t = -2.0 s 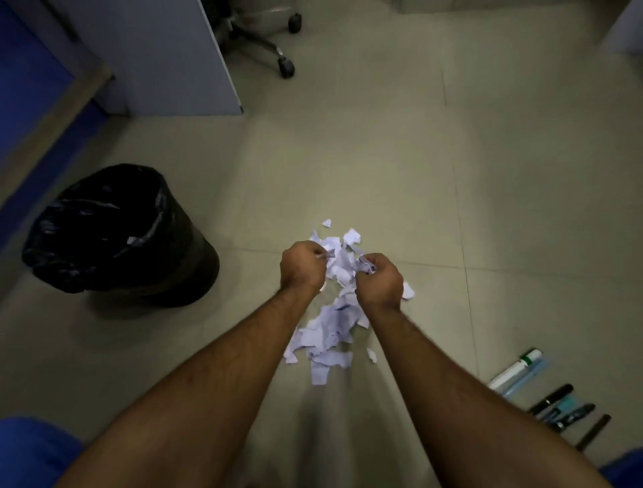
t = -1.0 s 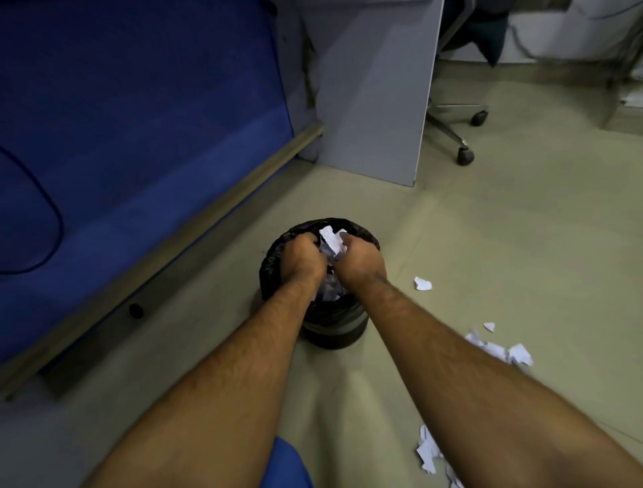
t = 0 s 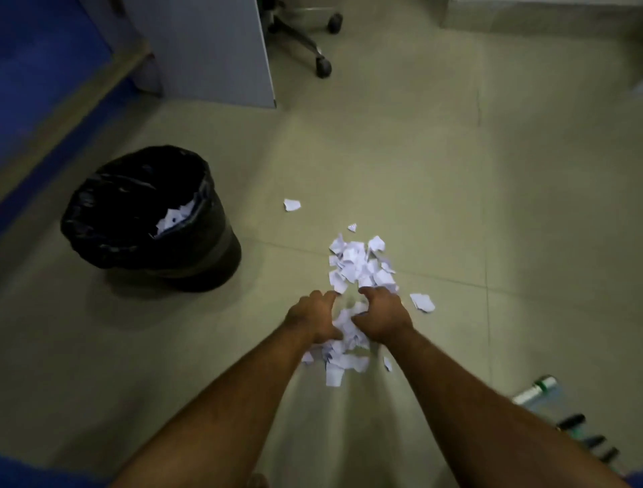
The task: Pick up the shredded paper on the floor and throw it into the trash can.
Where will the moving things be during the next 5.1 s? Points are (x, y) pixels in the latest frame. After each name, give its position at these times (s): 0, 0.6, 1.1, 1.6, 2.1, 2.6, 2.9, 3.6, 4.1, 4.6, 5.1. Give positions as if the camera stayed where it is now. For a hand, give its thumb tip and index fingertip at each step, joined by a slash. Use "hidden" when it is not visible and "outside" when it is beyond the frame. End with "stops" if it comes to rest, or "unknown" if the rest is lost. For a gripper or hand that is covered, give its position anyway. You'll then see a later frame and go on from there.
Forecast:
bunch of white paper scraps: (340, 340) (350, 326) (351, 314) (288, 212) (130, 173) (175, 213) (175, 213) (175, 213) (175, 213) (175, 213) hidden
bunch of white paper scraps: (360, 264) (360, 264) (360, 264) (360, 264) (360, 264) (360, 264) (360, 264) (360, 264) (358, 274) (360, 277) (367, 303)
left hand: (343, 338)/(333, 297) (333, 333)/(335, 324) (318, 315)/(326, 314) (261, 211)/(278, 201) (108, 174)/(99, 163) (154, 181)/(158, 176) (136, 180)/(148, 171) (281, 200)/(287, 197) (313, 231)/(310, 212) (322, 233)/(317, 223) (362, 245)/(365, 235)
right hand: (356, 318)/(362, 294) (358, 345)/(358, 313) (370, 322)/(364, 316) (308, 221)/(298, 215) (143, 179)/(141, 176) (174, 176)/(171, 166) (175, 188)/(167, 164) (302, 206)/(302, 194) (329, 280)/(352, 251) (330, 281)/(351, 251) (393, 261)/(398, 247)

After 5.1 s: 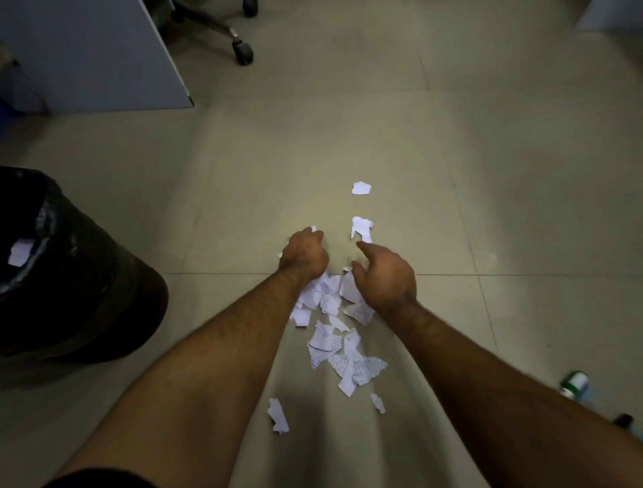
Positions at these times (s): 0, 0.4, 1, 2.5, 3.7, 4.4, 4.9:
bunch of white paper scraps: (337, 317) (337, 317) (337, 317) (335, 307) (332, 305) (322, 300) (331, 297)
left hand: (317, 250)/(319, 237) (367, 238)/(364, 232) (372, 215)/(363, 192) (319, 377)/(320, 352) (317, 419)/(314, 419) (276, 354)/(269, 324) (336, 327)/(321, 274)
right hand: (357, 263)/(360, 244) (406, 255)/(408, 245) (404, 258)/(403, 244) (353, 389)/(356, 359) (329, 414)/(337, 412) (346, 344)/(352, 310) (333, 320)/(349, 277)

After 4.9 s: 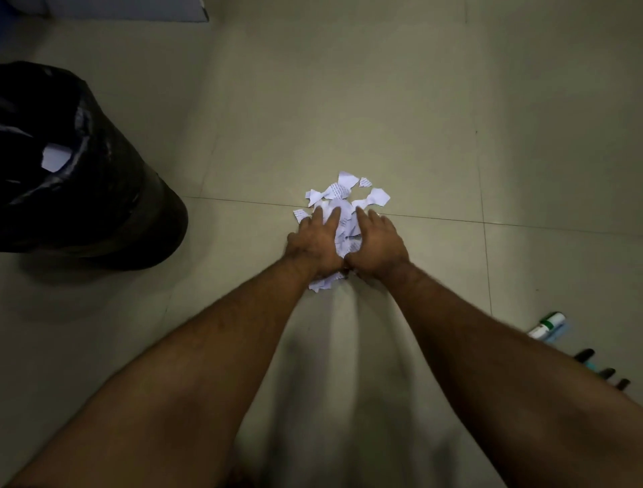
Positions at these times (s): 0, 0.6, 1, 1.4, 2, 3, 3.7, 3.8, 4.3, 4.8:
bunch of white paper scraps: (344, 231) (341, 244) (324, 190) (108, 80) (48, 170) stops
bunch of white paper scraps: hidden (350, 189) (350, 189) (350, 189) (350, 189) (342, 228) (342, 255) (343, 256) (344, 275) (332, 229)
left hand: (346, 257)/(335, 209) (317, 250)/(320, 249) (279, 201)/(281, 193) (42, 72)/(38, 72) outside (334, 231)/(323, 200) (347, 281)/(334, 226) (345, 301)/(338, 231) (340, 278)/(336, 265) (325, 224)/(317, 246)
right hand: (345, 250)/(362, 214) (361, 250)/(359, 251) (344, 196)/(338, 200) (105, 79)/(109, 93) outside (345, 227)/(359, 207) (344, 253)/(341, 233) (340, 273)/(338, 238) (360, 275)/(352, 265) (355, 238)/(348, 238)

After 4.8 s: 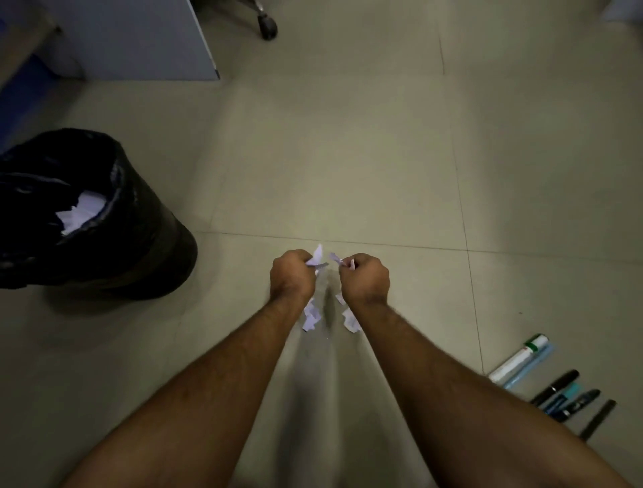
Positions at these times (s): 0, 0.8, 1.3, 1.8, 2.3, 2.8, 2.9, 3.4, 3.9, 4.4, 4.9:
bunch of white paper scraps: (327, 260) (7, 160) (70, 211) (70, 211) hidden hidden hidden hidden hidden hidden hidden
small bunch of white paper scraps: (330, 317) (330, 317) (330, 317) (330, 317) (341, 305) (325, 302) (328, 303) (327, 301) (319, 289) (118, 154) (81, 214)
left hand: (319, 255)/(312, 275) (15, 154)/(12, 177) (69, 163)/(67, 146) (302, 258)/(305, 242) (316, 311)/(313, 286) (326, 322)/(318, 269) (329, 331)/(323, 280) (325, 303)/(322, 285) (305, 285)/(307, 283) (88, 148)/(97, 162) (11, 202)/(22, 193)
right hand: (346, 267)/(341, 268) (10, 159)/(32, 172) (88, 135)/(88, 125) (314, 260)/(318, 245) (349, 318)/(355, 300) (334, 303)/(335, 293) (333, 305)/(335, 300) (335, 307)/(336, 303) (332, 292)/(327, 290) (102, 144)/(102, 137) (50, 179)/(44, 161)

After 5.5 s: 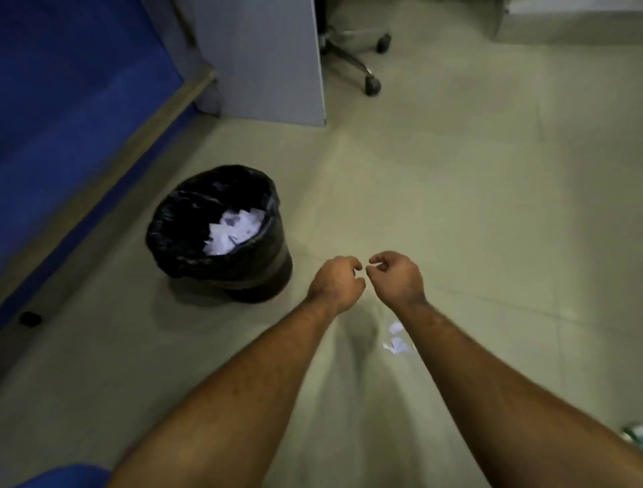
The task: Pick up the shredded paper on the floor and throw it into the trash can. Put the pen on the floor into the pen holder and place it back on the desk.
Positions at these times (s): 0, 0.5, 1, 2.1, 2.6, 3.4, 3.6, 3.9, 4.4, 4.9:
few tiny white paper scraps: (397, 340) (411, 347) (410, 355) (399, 356) (400, 347) (235, 205) (233, 224) hidden hidden hidden
trash can with black liner: (221, 233) (221, 233) (221, 233) (221, 233) (221, 233) (221, 233) (221, 233) (224, 232) (180, 233) (147, 196)
left hand: (359, 280)/(360, 266) (404, 353)/(402, 329) (402, 352)/(402, 351) (402, 348)/(394, 353) (395, 343)/(395, 345) (226, 202)/(225, 203) (210, 213)/(201, 216) unknown
right hand: (371, 270)/(370, 262) (424, 358)/(426, 342) (424, 352)/(420, 352) (406, 361)/(404, 364) (419, 361)/(417, 366) (249, 203)/(248, 205) (246, 224)/(241, 212) (250, 230)/(277, 211) (208, 241)/(210, 226) (244, 53)/(249, 80)

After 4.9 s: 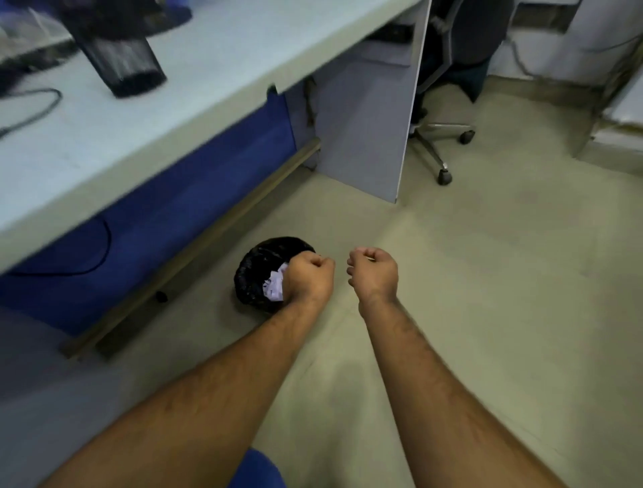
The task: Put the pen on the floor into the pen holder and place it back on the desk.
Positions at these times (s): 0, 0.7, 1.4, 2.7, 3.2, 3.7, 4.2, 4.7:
black mesh pen holder: (119, 55) (119, 55) (124, 50) (508, 272) outside outside outside outside
left hand: (327, 257)/(326, 266) outside/(13, 10) (105, 111)/(80, 110) (513, 307)/(493, 248) outside/(547, 486) outside outside outside
right hand: (352, 250)/(350, 252) outside (72, 43)/(157, 38) (475, 280)/(528, 265) outside outside outside outside

